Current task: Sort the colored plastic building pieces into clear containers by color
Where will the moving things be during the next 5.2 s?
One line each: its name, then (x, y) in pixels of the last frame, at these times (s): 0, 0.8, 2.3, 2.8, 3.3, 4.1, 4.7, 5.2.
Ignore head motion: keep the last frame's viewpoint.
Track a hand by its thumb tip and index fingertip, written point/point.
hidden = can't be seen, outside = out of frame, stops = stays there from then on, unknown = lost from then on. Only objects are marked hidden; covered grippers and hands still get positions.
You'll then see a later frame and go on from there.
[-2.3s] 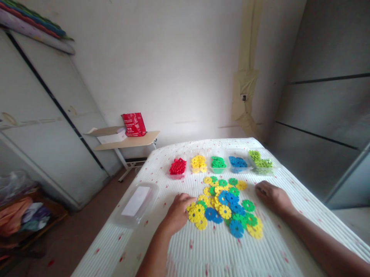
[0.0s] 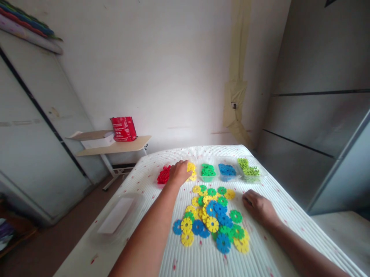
green flower disc: (222, 190) (222, 190) hidden (212, 165) hidden hidden hidden hidden
green flower disc: (236, 216) (236, 216) (226, 204) (213, 165) hidden hidden hidden hidden
left hand: (190, 172)/(189, 164) (180, 208)/(186, 205) stops
right hand: (246, 199)/(246, 205) (234, 194)/(228, 191) (229, 211)/(225, 203) (212, 170)/(213, 164) (225, 176)/(226, 178) (221, 216)/(217, 204) (224, 214)/(219, 206) (224, 210)/(220, 205)

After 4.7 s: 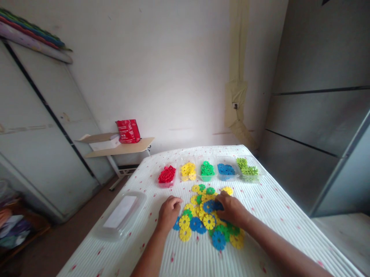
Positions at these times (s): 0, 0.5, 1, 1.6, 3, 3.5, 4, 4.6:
blue flower disc: (219, 205) (220, 202) (228, 201) (224, 210) hidden hidden hidden hidden
yellow flower disc: (195, 189) (195, 189) (195, 189) (195, 189) (195, 188) (196, 188) (211, 191) (201, 180)
left hand: (176, 204)/(182, 203) (177, 204)/(182, 203) (177, 204)/(182, 203) (177, 204)/(182, 203) (194, 193)/(197, 184) (195, 194)/(197, 184) (212, 195)/(212, 187) (227, 197)/(224, 191)
right hand: (221, 212)/(216, 204) (221, 208)/(217, 203) (230, 207)/(225, 201) (229, 218)/(223, 209) (238, 193)/(239, 198) (240, 193)/(239, 198) (244, 186)/(243, 190) (245, 185)/(244, 189)

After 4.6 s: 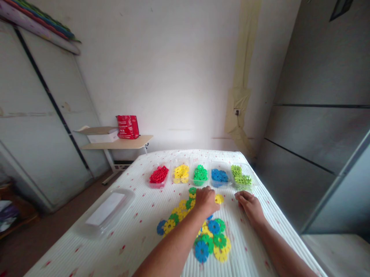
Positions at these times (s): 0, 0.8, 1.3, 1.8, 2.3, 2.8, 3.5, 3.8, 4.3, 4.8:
yellow flower disc: (192, 184) (182, 170) hidden hidden hidden hidden hidden hidden hidden hidden
green flower disc: (220, 225) (220, 225) (220, 225) (220, 225) (224, 219) (216, 236) (199, 173) hidden hidden hidden
green flower disc: (220, 240) (220, 240) (220, 240) (220, 240) (220, 240) (217, 240) (200, 175) hidden hidden hidden
blue flower disc: (201, 252) (201, 252) (201, 252) (201, 252) (199, 254) (196, 260) (187, 273) outside stops
left hand: (217, 205)/(215, 199) (181, 176)/(181, 169) (190, 234)/(197, 218) (189, 237)/(193, 217) (202, 259)/(203, 250) (201, 259)/(195, 259) (201, 275)/outside (201, 274)/outside (180, 241)/(181, 215) outside/(184, 241)
right hand: (236, 194)/(235, 198) (235, 195)/(234, 199) (230, 202)/(229, 204) (224, 234)/(214, 222) (227, 228)/(223, 220) (220, 250)/(216, 238) (203, 178)/(201, 173) (211, 212)/(206, 207) (196, 238)/(190, 215) (214, 239)/(207, 219)

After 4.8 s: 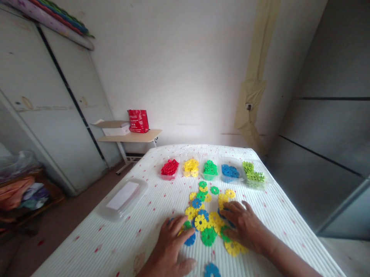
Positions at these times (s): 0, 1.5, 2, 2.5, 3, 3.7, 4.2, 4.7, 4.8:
green flower disc: (214, 190) (214, 190) (214, 190) (214, 190) (214, 188) (205, 189) (204, 190) (209, 164) (210, 160)
green flower disc: (203, 185) (203, 185) (204, 184) (206, 191) (207, 193) (205, 191) (204, 192) (209, 166) (210, 163)
left hand: (192, 265)/(196, 230) (201, 235)/(206, 221) (209, 197)/(210, 186) (210, 212)/(212, 198) (203, 213)/(205, 198) (195, 200)/(198, 204) stops
right hand: (225, 232)/(218, 213) (242, 203)/(235, 200) (231, 212)/(227, 195) (230, 217)/(224, 202) (218, 194)/(214, 187) (207, 194)/(206, 189) (207, 196)/(205, 187) (212, 170)/(210, 165) (213, 163)/(213, 158)

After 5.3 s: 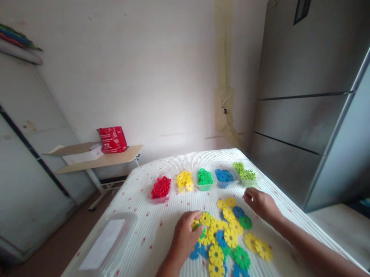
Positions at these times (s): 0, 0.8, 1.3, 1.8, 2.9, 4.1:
yellow flower disc: (230, 202) (230, 202) (230, 202) (230, 202) (223, 198) hidden
left hand: (198, 227)/(202, 214) (203, 226)/(210, 220) (211, 208)/(218, 204) (219, 205)/(221, 201) (216, 198)/(219, 197) (174, 226)/(179, 227)

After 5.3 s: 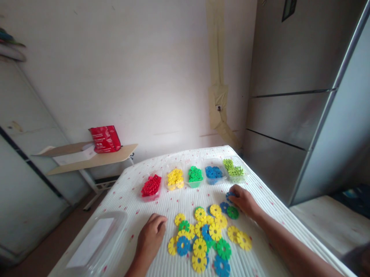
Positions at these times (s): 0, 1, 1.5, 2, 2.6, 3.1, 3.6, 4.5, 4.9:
blue flower disc: (230, 197) (227, 205) hidden hidden hidden hidden hidden hidden hidden
green flower disc: (232, 212) (232, 212) (232, 212) (234, 227) (233, 202) (205, 200) (203, 204) (200, 210) (191, 198)
right hand: (232, 197)/(231, 196) (231, 210)/(227, 207) (221, 177)/(219, 175) (243, 235)/(235, 227) (235, 206)/(231, 199) (210, 204)/(207, 197) (197, 219)/(193, 210) (207, 213)/(204, 208) (193, 227)/(192, 221)

